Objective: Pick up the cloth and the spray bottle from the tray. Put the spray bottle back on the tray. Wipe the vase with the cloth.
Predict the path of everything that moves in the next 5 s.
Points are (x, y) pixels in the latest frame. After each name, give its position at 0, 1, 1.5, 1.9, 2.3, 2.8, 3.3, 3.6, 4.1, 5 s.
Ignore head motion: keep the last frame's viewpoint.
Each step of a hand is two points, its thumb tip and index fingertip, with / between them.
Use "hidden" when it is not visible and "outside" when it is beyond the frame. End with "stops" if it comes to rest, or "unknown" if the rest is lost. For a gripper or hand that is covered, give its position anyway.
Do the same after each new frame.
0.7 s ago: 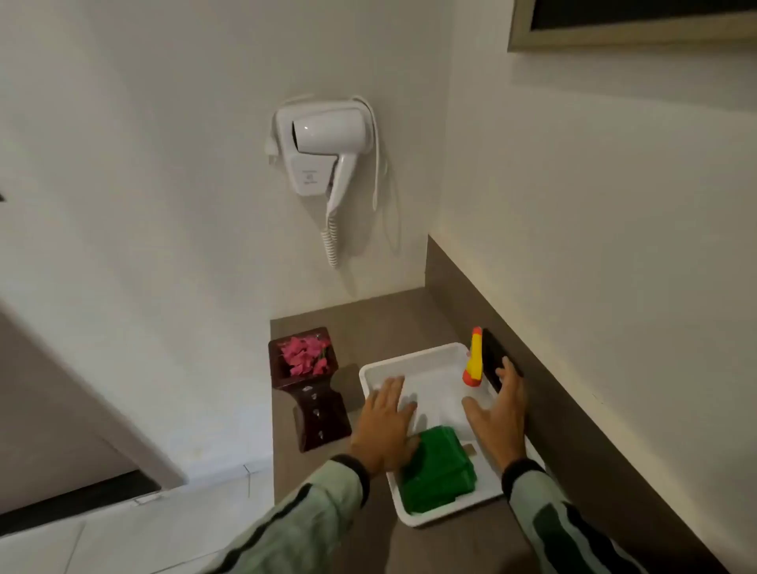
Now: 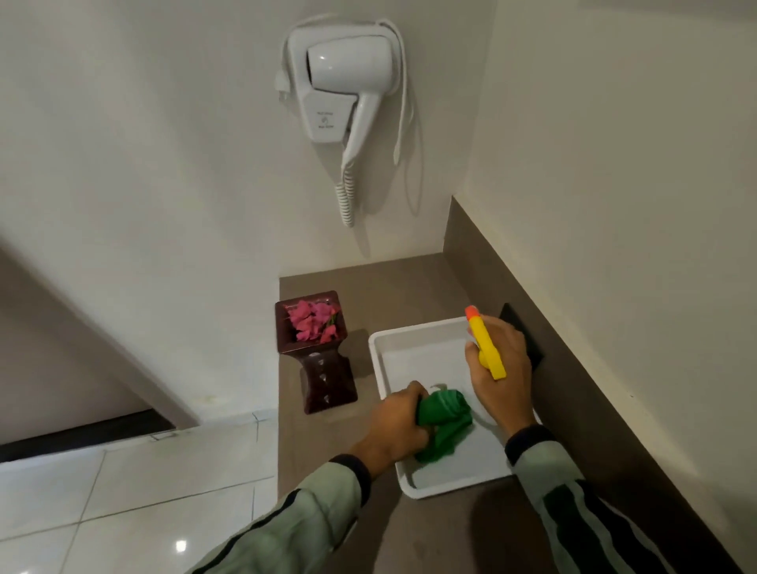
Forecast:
green cloth: (442, 423) (279, 510) (314, 514) (324, 521) (365, 431) (322, 373) (277, 387) (319, 404) (296, 404) (270, 430)
spray bottle with yellow trigger head: (485, 376) (461, 402) (477, 367) stops
left hand: (428, 427)/(422, 406) (274, 522)/(261, 489) (304, 510)/(298, 480) (313, 520)/(327, 482) (293, 346)/(274, 291) (302, 344)/(289, 290) (304, 343)/(291, 290) (302, 345)/(289, 290) (303, 347)/(292, 293) (297, 340)/(280, 283)
right hand: (472, 343)/(469, 323) (435, 349)/(448, 358) (470, 358)/(505, 343) (321, 551)/(336, 476) (360, 429)/(381, 403) (306, 384)/(353, 360) (263, 403)/(306, 373) (306, 418)/(350, 390) (278, 423)/(316, 394) (272, 431)/(290, 400)

